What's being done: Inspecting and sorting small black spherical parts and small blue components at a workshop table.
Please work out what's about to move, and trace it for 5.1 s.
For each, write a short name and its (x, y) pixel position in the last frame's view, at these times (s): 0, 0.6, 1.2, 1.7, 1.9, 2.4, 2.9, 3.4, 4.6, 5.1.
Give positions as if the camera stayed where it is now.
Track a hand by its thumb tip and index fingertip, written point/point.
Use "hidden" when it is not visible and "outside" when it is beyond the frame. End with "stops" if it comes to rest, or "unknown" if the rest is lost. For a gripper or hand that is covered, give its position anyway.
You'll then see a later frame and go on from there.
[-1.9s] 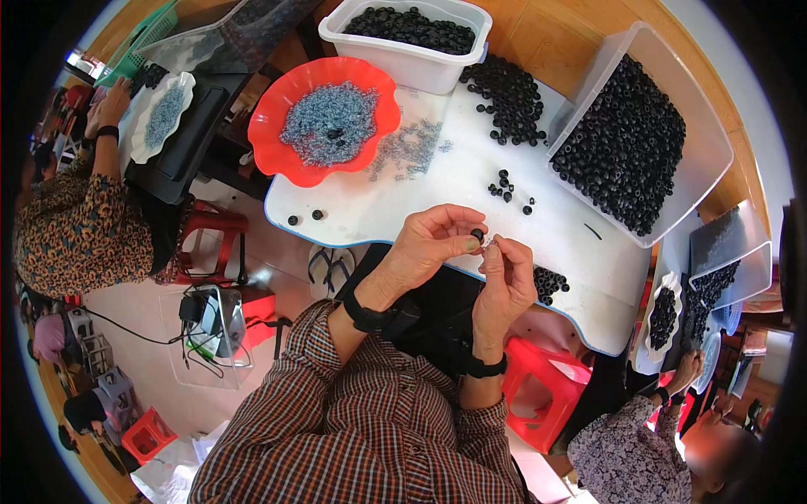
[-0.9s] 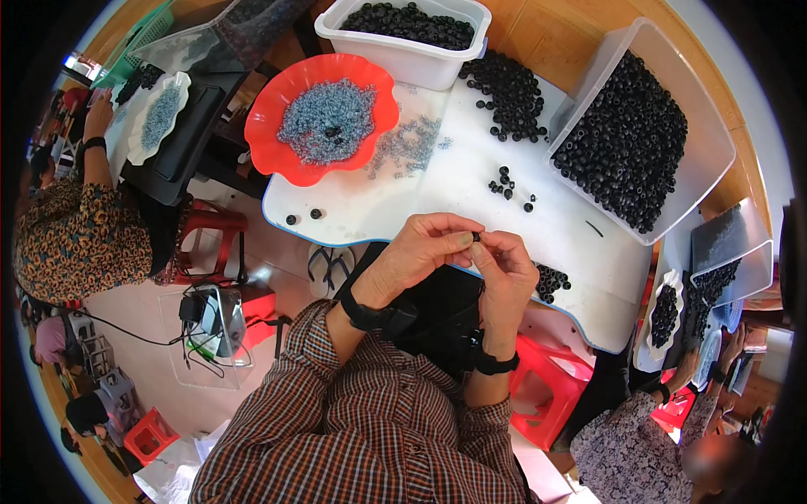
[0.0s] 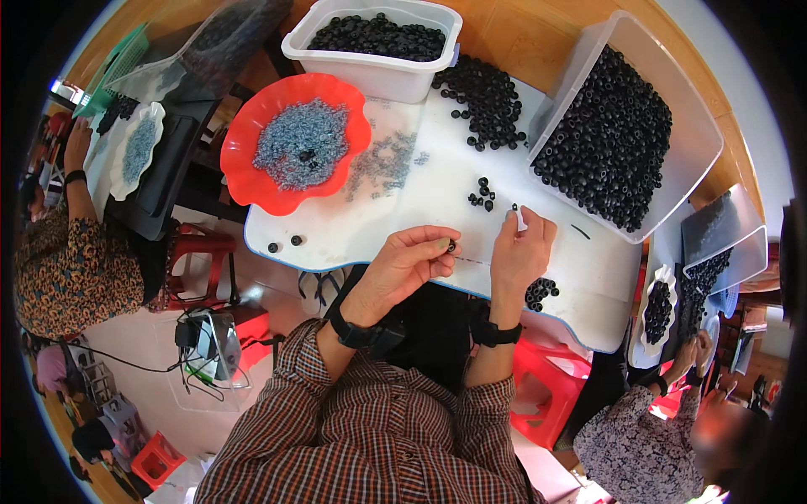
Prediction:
small black plastic insert: (514, 207) (504, 209) (471, 233) (468, 240) (471, 241) (470, 244) (457, 248) (455, 249) hidden hidden
right hand: (514, 217)/(521, 213) (505, 217)/(511, 210) (477, 243)/(481, 234) (474, 246)/(477, 234) (475, 245)/(479, 233) (471, 248)/(477, 236) (458, 253)/(465, 241) (457, 254)/(464, 241) (455, 260)/(459, 250) (451, 258)/(452, 251)

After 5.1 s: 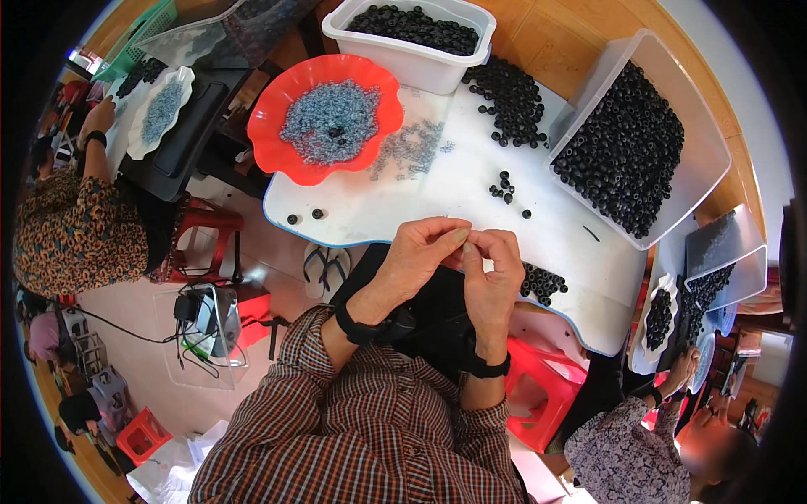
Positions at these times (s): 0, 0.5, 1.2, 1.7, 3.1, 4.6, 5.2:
black round plastic cap: (464, 234) (460, 230) (452, 204) hidden hidden hidden hidden
left hand: (460, 233)/(471, 227) (451, 224)/(472, 219) (441, 190)/(462, 192) (441, 27)/(452, 40) (401, 186)/(396, 179) (410, 191)/(408, 182) (409, 191)/(407, 183)
right hand: (469, 244)/(471, 237) (485, 244)/(488, 235) (481, 237)/(485, 228) (474, 229)/(475, 221) (476, 232)/(475, 223) (468, 234)/(470, 225) (466, 235)/(468, 226)

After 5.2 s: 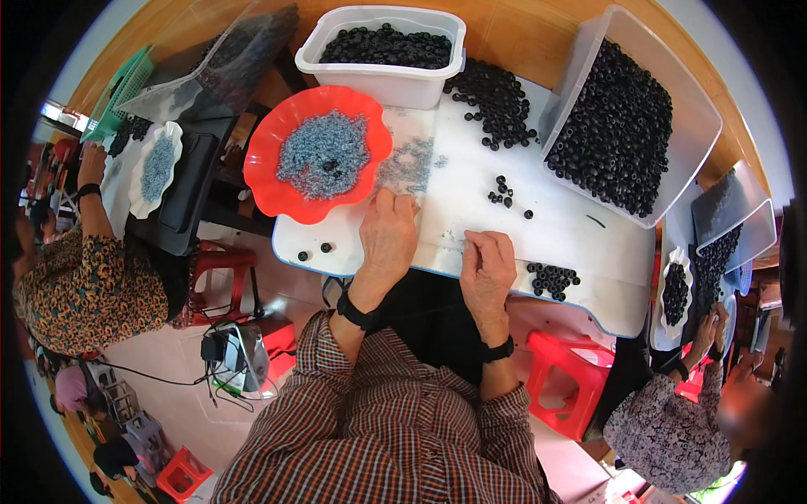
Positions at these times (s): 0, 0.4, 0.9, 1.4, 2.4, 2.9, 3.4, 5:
black round plastic cap: (502, 188) (502, 188) (502, 188) (502, 188) (502, 188) hidden hidden (477, 248)
left hand: (412, 210)/(407, 203) (408, 213)/(410, 202) (412, 218)/(417, 207) (414, 211)/(415, 205) (484, 195)/(492, 189) (488, 189)/(494, 181) (497, 190)/(489, 184) (473, 236)/(480, 240)

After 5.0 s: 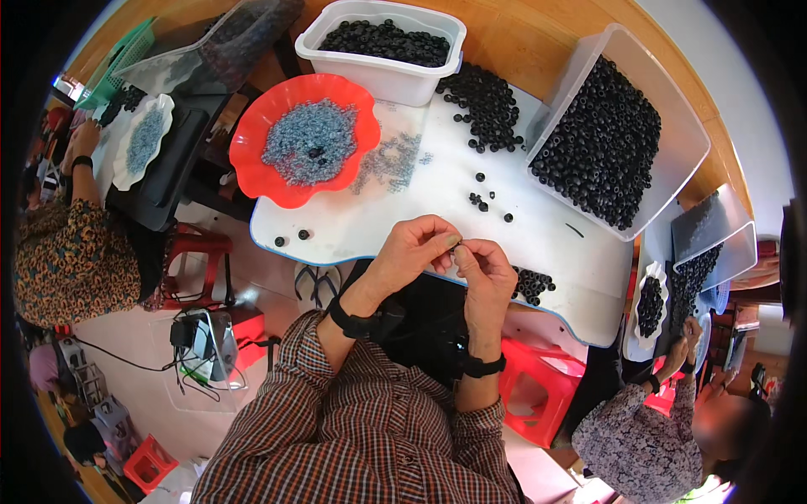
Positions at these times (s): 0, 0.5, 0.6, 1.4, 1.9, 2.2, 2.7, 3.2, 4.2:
small black plastic insert: (492, 194) (492, 194) (492, 194) (491, 208) (483, 224) (473, 239) (465, 243) (462, 244) hidden
left hand: (452, 234)/(458, 239) (444, 230)/(454, 232) (442, 229)/(453, 231) (437, 225)/(450, 228) (438, 224)/(450, 226) (440, 225)/(453, 229) (444, 230)/(457, 232) (448, 233)/(459, 235) (444, 245)/(453, 245)
right hand: (460, 249)/(465, 245) (490, 220)/(493, 217) (499, 212)/(500, 204) (490, 213)/(495, 210) (482, 231)/(491, 219) (471, 246)/(476, 235) (460, 252)/(467, 240) (460, 252)/(467, 241) (453, 259)/(459, 252)

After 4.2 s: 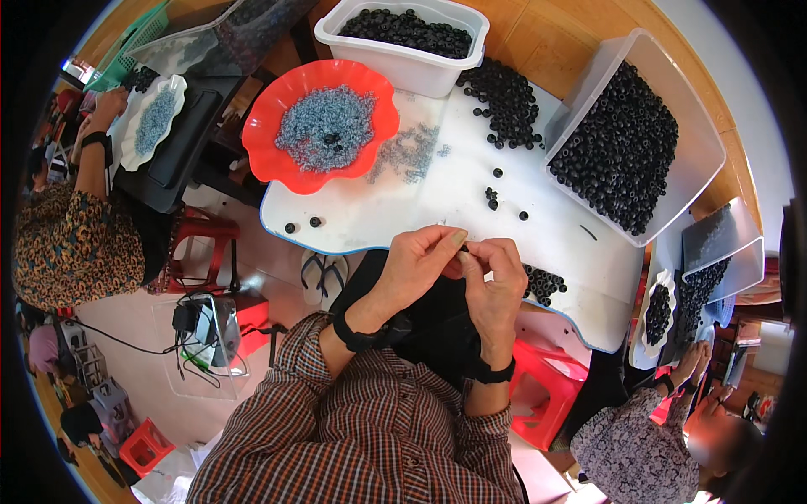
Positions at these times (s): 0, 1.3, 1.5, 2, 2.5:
black round plastic cap: (463, 248) (452, 237) (447, 216) hidden hidden
left hand: (459, 240)/(467, 241) (444, 226)/(463, 229) (440, 201)/(456, 211) (427, 28)/(444, 41) (474, 181)/(508, 159)
right hand: (467, 255)/(474, 248) (477, 251)/(468, 247) (480, 247)/(476, 244) (498, 237)/(499, 233) (508, 233)/(526, 213)

